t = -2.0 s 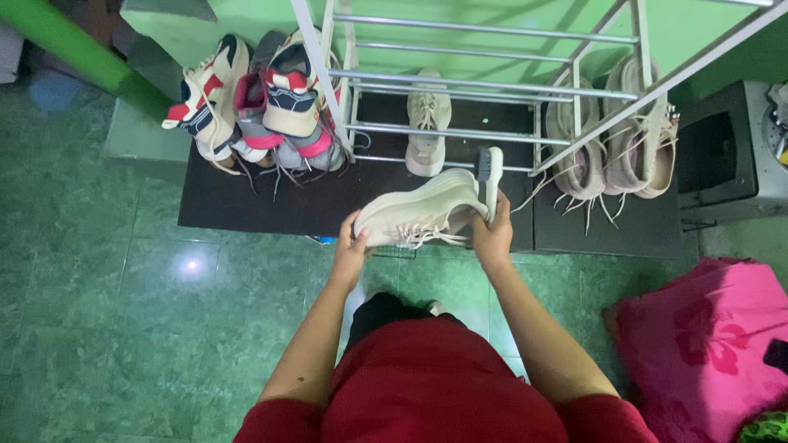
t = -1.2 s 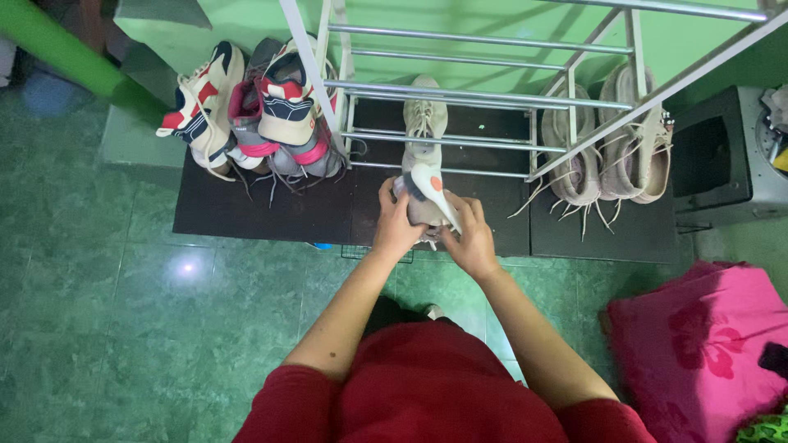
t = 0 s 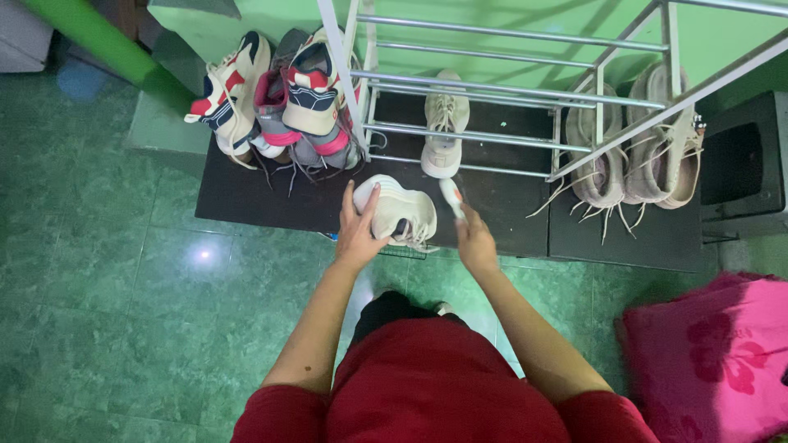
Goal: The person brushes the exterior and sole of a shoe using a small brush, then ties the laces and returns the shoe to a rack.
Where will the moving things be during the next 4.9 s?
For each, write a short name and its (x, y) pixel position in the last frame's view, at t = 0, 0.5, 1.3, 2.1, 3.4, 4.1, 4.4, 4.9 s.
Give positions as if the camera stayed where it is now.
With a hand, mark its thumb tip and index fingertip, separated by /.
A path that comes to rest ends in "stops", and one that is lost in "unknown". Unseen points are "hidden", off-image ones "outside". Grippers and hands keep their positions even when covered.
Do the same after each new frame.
cream lace-up sneaker: (399, 212) (393, 211) (404, 219) (414, 222) (409, 202) (422, 213) (413, 218) (408, 225)
small white shoe brush: (453, 199) (434, 201) (441, 203) (480, 199) (485, 189) (465, 223) (442, 202) (450, 205)
left hand: (389, 242)/(378, 185) (391, 240)/(378, 190) (399, 228)/(374, 196) (390, 225)/(373, 205) (376, 201)/(359, 190) (405, 238)/(416, 220) (402, 244)/(421, 232) (389, 254)/(403, 241)
right hand: (461, 223)/(466, 207) (444, 224)/(447, 206) (450, 231)/(455, 214) (486, 223)/(488, 206) (490, 216)/(495, 198) (475, 238)/(479, 229) (456, 231)/(459, 211) (459, 230)/(462, 215)

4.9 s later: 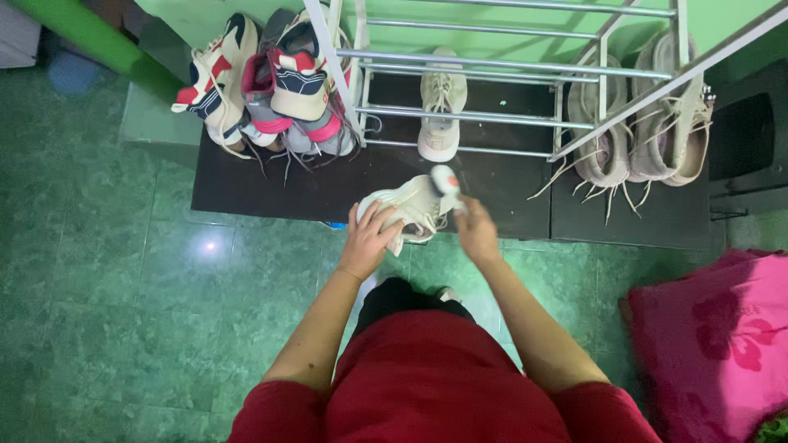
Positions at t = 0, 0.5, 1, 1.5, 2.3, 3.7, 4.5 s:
cream lace-up sneaker: (406, 209) (401, 206) (414, 207) (422, 203) (409, 198) (453, 203) (439, 204)
small white shoe brush: (449, 188) (442, 195) (476, 195) (499, 180) (470, 184) (449, 164) (493, 196)
left hand: (388, 239)/(402, 225) (384, 238)/(401, 219) (388, 231)/(381, 211) (391, 225)/(378, 205) (382, 199)/(370, 192) (441, 210)/(426, 167) (408, 206)/(398, 188)
right hand: (459, 213)/(462, 197) (452, 223)/(456, 206) (482, 217)/(486, 202) (488, 201)/(502, 192) (469, 215)/(468, 201) (460, 191)/(469, 168) (493, 215)/(502, 206)

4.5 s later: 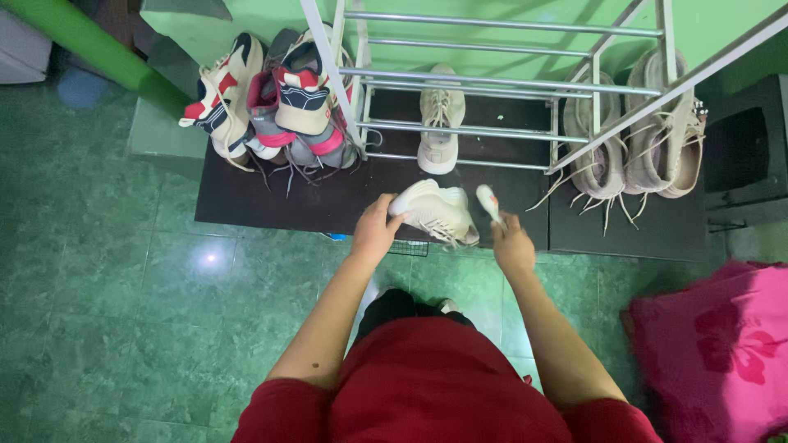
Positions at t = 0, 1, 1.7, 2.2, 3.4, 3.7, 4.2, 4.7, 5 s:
cream lace-up sneaker: (436, 213) (419, 207) (424, 197) (419, 192) (448, 202) (425, 211) (392, 216) (377, 224) (377, 229)
small white shoe brush: (490, 204) (448, 192) (491, 184) (500, 180) (490, 188) (456, 203) (431, 210) (432, 208) (419, 207)
left hand: (405, 215)/(395, 197) (399, 216)/(388, 183) (373, 213)/(376, 207) (361, 218)/(366, 213) (447, 200)/(427, 178) (429, 197)/(415, 194) (376, 202)/(364, 194) (352, 213)/(343, 199) (356, 222)/(351, 209)
right hand: (490, 223)/(499, 214) (460, 214)/(465, 195) (486, 213)/(499, 194) (504, 206)/(516, 190) (446, 218)/(486, 197) (439, 234)/(467, 210) (446, 228)/(447, 213) (437, 228)/(440, 214) (431, 233)/(435, 218)

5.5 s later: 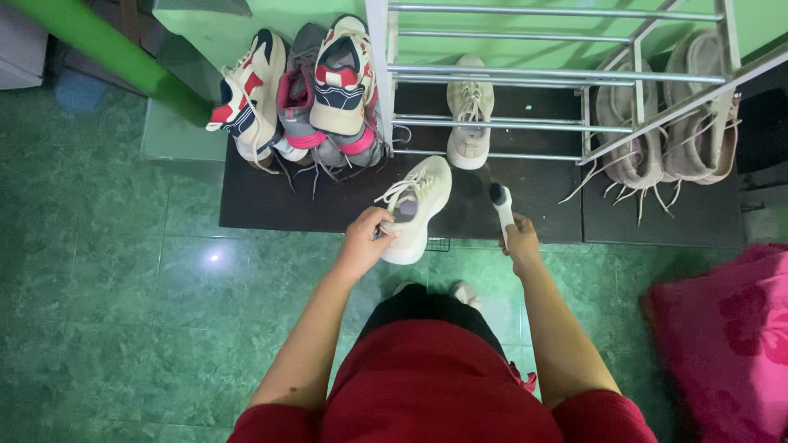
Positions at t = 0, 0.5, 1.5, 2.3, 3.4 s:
cream lace-up sneaker: (415, 209) (422, 172) (432, 124) (425, 124) (422, 126)
small white shoe brush: (502, 209) (512, 201) (540, 203) stops
left hand: (398, 234)/(389, 221) (419, 211)/(410, 207) (436, 167)/(436, 153) (431, 166)/(428, 153) (423, 173)/(428, 145)
right hand: (511, 225)/(511, 216) (525, 216)/(526, 207) (468, 164)/(481, 144) (466, 167)/(470, 148) (469, 170)/(465, 139)

